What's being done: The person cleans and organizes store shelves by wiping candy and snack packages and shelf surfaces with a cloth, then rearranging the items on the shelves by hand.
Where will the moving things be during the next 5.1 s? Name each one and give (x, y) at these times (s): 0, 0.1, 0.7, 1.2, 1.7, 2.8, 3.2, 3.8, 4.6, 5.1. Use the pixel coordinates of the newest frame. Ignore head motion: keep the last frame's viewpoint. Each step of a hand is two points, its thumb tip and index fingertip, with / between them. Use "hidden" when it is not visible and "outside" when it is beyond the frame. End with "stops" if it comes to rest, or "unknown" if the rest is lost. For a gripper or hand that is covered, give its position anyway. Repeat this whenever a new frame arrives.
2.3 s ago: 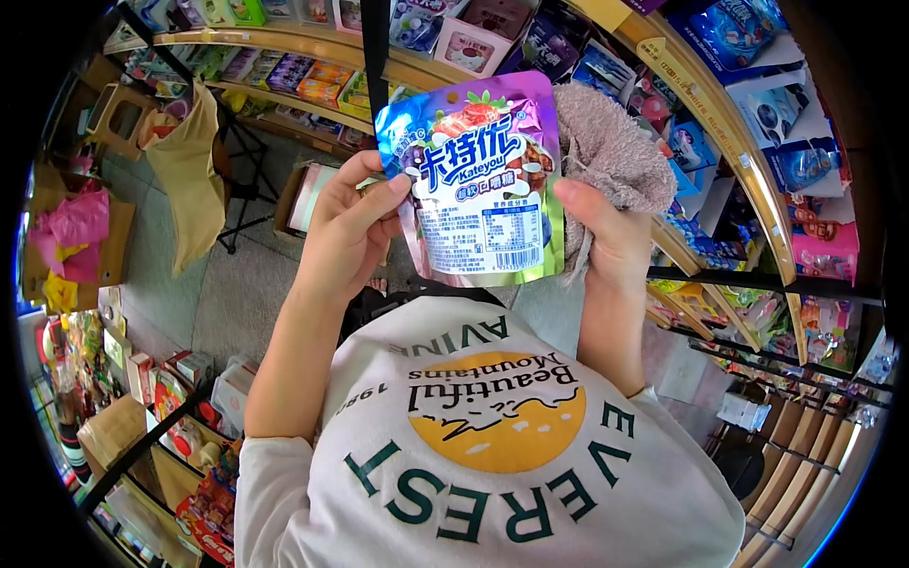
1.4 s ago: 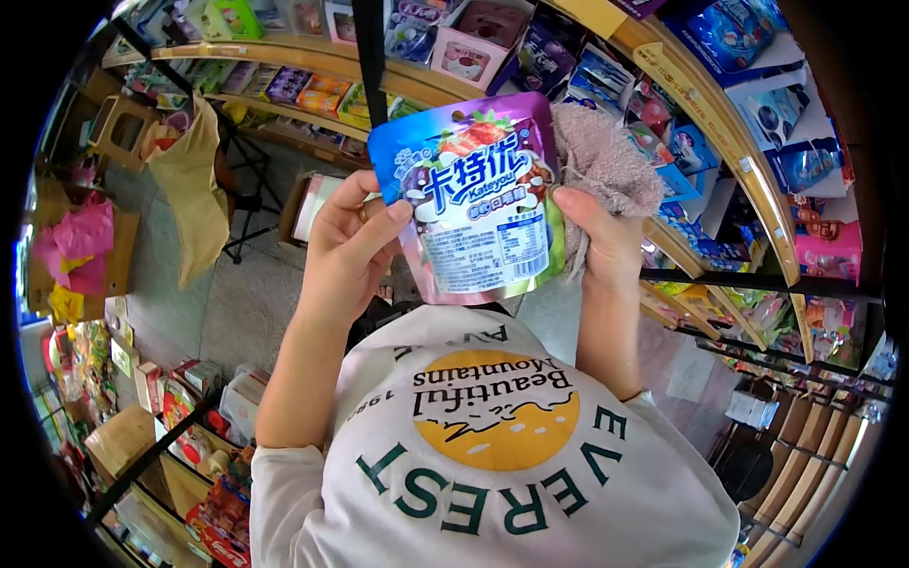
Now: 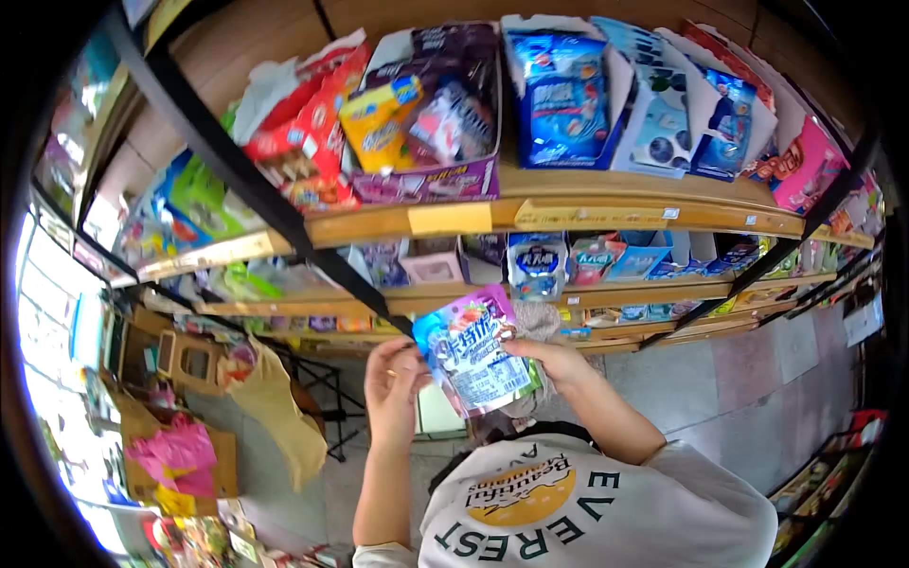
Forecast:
pinkish-gray cleaning cloth: (537, 329) (553, 315) (613, 324) (631, 323) (614, 301) (632, 312) (630, 310) (625, 315) (597, 332) (563, 321)
blue-purple Kateyou candy pouch: (477, 351) (494, 340) (555, 332) (575, 315) (537, 298) (612, 356) (612, 348) (608, 351) hidden hidden
blue-purple Kateyou candy pouch: (452, 125) (452, 125) (442, 127) (463, 223) (482, 315) (546, 317) (550, 320) (548, 322) (521, 339) (532, 312)
blue-purple Kateyou candy pouch: hidden hidden hidden (439, 120) (439, 120) (439, 120) (439, 120) (432, 82) (411, 118) (493, 324)
yellow candy packet: (381, 125) (381, 125) (383, 144) (381, 120) (381, 120) (381, 120) (399, 120) (425, 138) stops
left hand: (411, 359)/(403, 343) (396, 325)/(381, 306) (440, 90)/(420, 111) (510, 190)/(485, 198) (455, 320)/(493, 300) (456, 298)/(482, 302) (407, 90)/(394, 95) (407, 55)/(398, 60) (347, 94)/(351, 97) (458, 307)/(463, 308)
right hand: (507, 351)/(498, 329) (525, 338)/(515, 316) (581, 339)/(581, 310) (597, 328)/(595, 302) (616, 302)/(615, 281) (605, 319)/(591, 298) (607, 311)/(588, 296) (599, 315)/(591, 292) (566, 336)/(557, 313) (542, 319)/(522, 308)

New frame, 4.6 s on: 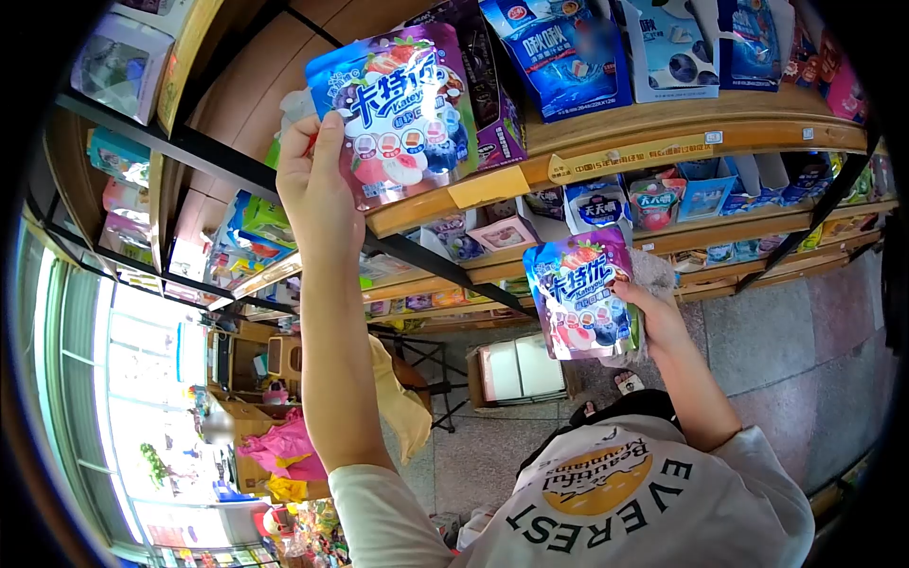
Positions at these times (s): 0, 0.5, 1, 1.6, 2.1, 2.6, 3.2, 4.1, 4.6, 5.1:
pinkish-gray cleaning cloth: (652, 281) (620, 272) (596, 270) (586, 254) (609, 284) (523, 311) (578, 309) (395, 90) (421, 58) (432, 47)
blue-purple Kateyou candy pouch: (582, 295) (595, 265) (508, 241) (519, 260) (516, 263) hidden hidden hidden hidden hidden
blue-purple Kateyou candy pouch: (395, 116) (548, 283) (505, 303) (535, 328) (543, 315) (517, 370) (493, 309) (431, 358) (420, 370) (411, 346)
yellow candy packet: (431, 123) (431, 123) (431, 123) (431, 123) (431, 123) (431, 123) (431, 123) (431, 123) (431, 123) (405, 114)
left hand: (329, 119)/(336, 119) (501, 271)/(507, 271) (465, 308)/(470, 306) (490, 327)/(497, 305) (511, 318)/(515, 319) (515, 303)/(528, 293) (481, 287)/(496, 274) (408, 361)/(413, 358) (392, 377)/(397, 369) (378, 355)/(383, 341)
right hand: (617, 289)/(610, 265) (596, 272)/(578, 263) (601, 248)/(592, 241) (583, 259)/(582, 253) (581, 302)/(598, 274) (509, 368)/(493, 337) (571, 336)/(575, 308) (409, 146)/(412, 113) (369, 21)/(380, 11) (428, 78)/(430, 63)

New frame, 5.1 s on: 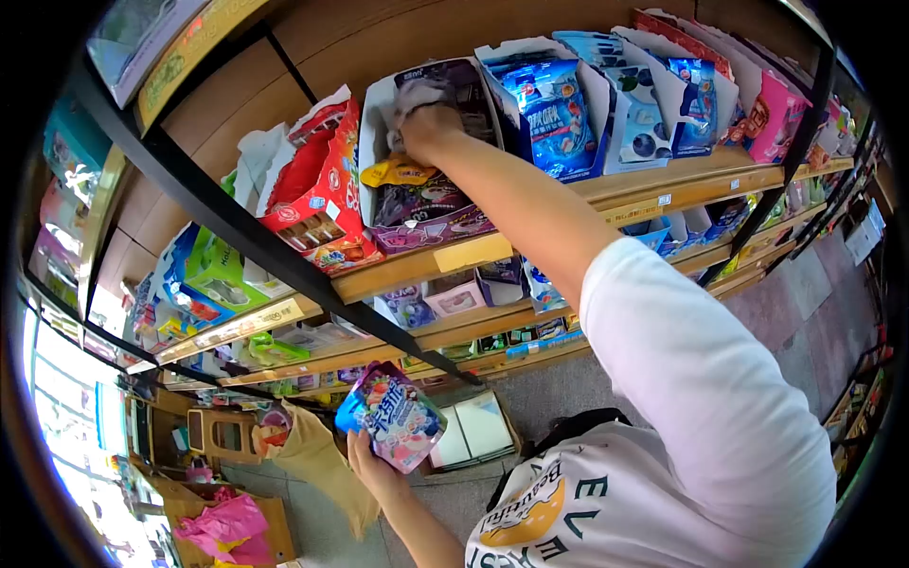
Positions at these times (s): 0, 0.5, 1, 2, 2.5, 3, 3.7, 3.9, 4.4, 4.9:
pinkish-gray cleaning cloth: (418, 108) (442, 49) (462, 8) (442, 237) (513, 347) (553, 351) (534, 363) (523, 381) (501, 425) (468, 457)
blue-purple Kateyou candy pouch: (392, 416) (309, 313) (447, 137) (443, 155) stops
yellow candy packet: (398, 172) (387, 141) stops
red and white cola candy packet: hidden hidden hidden hidden hidden (299, 162) (249, 373) (324, 489) (311, 520) (314, 522)
left hand: (360, 429)/(361, 413) (247, 328)/(259, 305) (466, 131)/(445, 98) (274, 249)/(278, 251) (325, 246)/(312, 227) (283, 196)/(270, 191) (172, 407)/(168, 407) (257, 495)/(268, 495) (243, 504)/(257, 509) (254, 502)/(263, 503)
right hand: (410, 139)/(410, 123) (379, 17)/outside outside (467, 233)/(430, 199) (514, 354)/(498, 336) (544, 346)/(535, 334) (529, 354)/(521, 340) (520, 371)/(514, 358) (495, 413)/(494, 398) (472, 453)/(469, 433)

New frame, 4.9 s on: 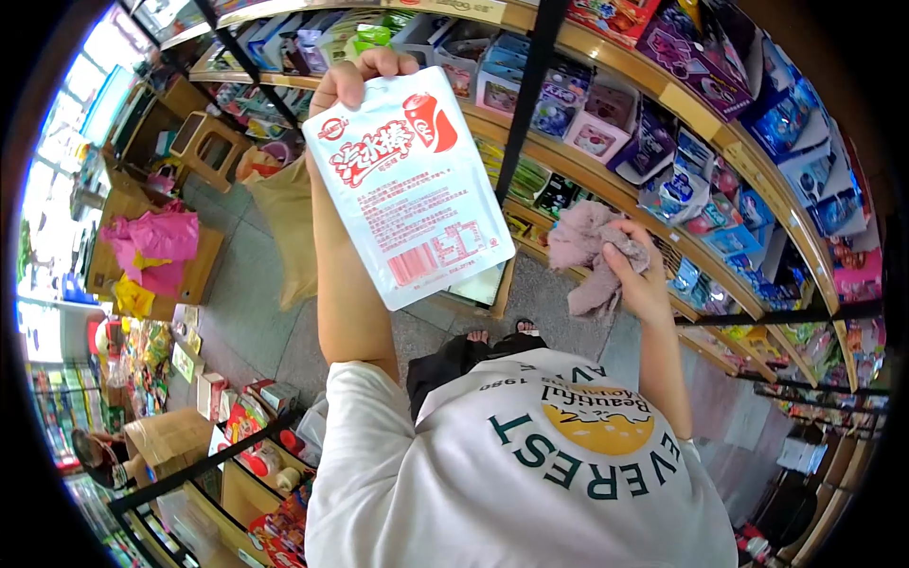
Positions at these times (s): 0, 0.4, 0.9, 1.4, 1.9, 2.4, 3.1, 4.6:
pinkish-gray cleaning cloth: (591, 253) (582, 258) (605, 265) (639, 232) (651, 216) (646, 194) (633, 183) (621, 176)
red and white cola candy packet: (409, 187) (412, 189) (473, 148) hidden outside outside outside outside
left hand: (343, 98)/(349, 113) (354, 100)/(357, 109) (434, 50)/(429, 67) unknown
right hand: (606, 250)/(609, 230) (592, 257)/(598, 237) (611, 266)/(615, 247) (639, 231)/(644, 213) (649, 210)/(653, 198) (644, 184)/(643, 176) (632, 173)/(630, 166) (618, 166)/(613, 157)

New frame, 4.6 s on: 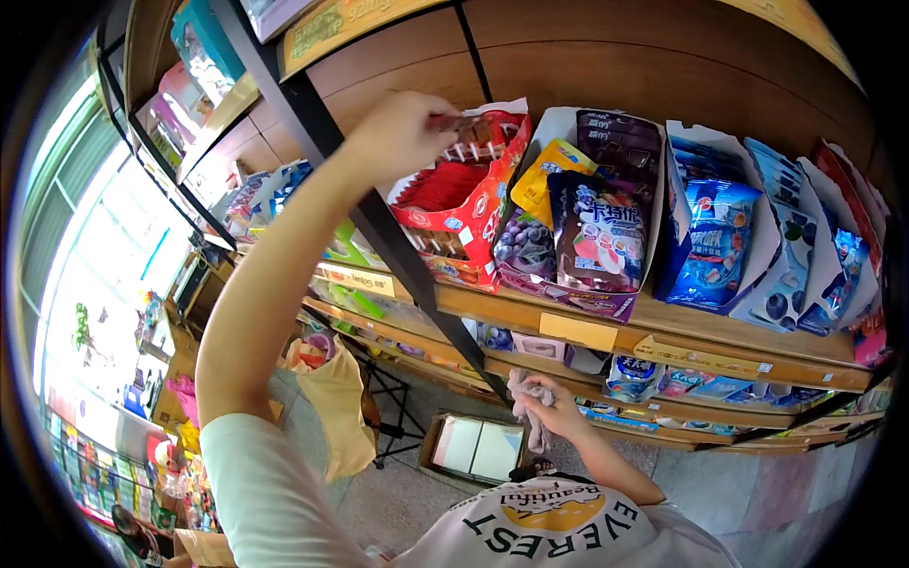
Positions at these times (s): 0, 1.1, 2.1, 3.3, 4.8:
pinkish-gray cleaning cloth: (531, 405) (550, 395) (555, 400) (498, 394) (454, 448)
red and white cola candy packet: (470, 139) (422, 158) (432, 156) (468, 142) hidden
left hand: (448, 136)/(454, 116) (464, 165)/(443, 169) (483, 169)/(465, 172) (439, 138)/(440, 131) (319, 314)/(324, 303)
right hand: (523, 399)/(526, 385) (541, 385)/(546, 372) (550, 388)/(551, 380) (489, 386)/(494, 373) (460, 435)/(463, 424)

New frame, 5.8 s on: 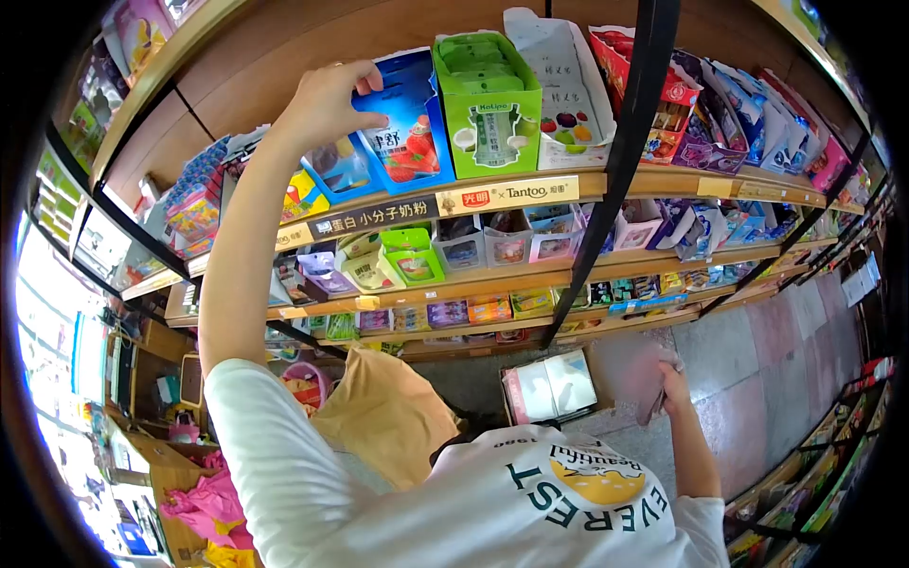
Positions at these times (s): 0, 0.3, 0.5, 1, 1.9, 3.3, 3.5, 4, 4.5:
pinkish-gray cleaning cloth: (642, 378) (632, 383) (628, 382) (638, 411) (636, 415) (645, 418) (644, 414) (643, 409) (646, 418)
blue strawberry candy pouch: (401, 128) (391, 117) (338, 52) (335, 305) (368, 304) (458, 120) (479, 151) stops
left hand: (379, 113)/(372, 82) (368, 78)/(373, 60) (277, 35)/(283, 18) (297, 242)/(307, 251) (325, 221)/(342, 235) (402, 133)/(375, 108) (401, 151)/(387, 127) (483, 82)/(480, 68) (540, 75)/(539, 60)
right hand: (657, 363)/(654, 353) (652, 370)/(653, 359) (652, 379)/(653, 368) (664, 387)/(659, 382) (652, 394)/(647, 389) (657, 400)/(659, 393) (653, 396)/(654, 388) (652, 392)/(653, 385) (655, 401)/(656, 396)

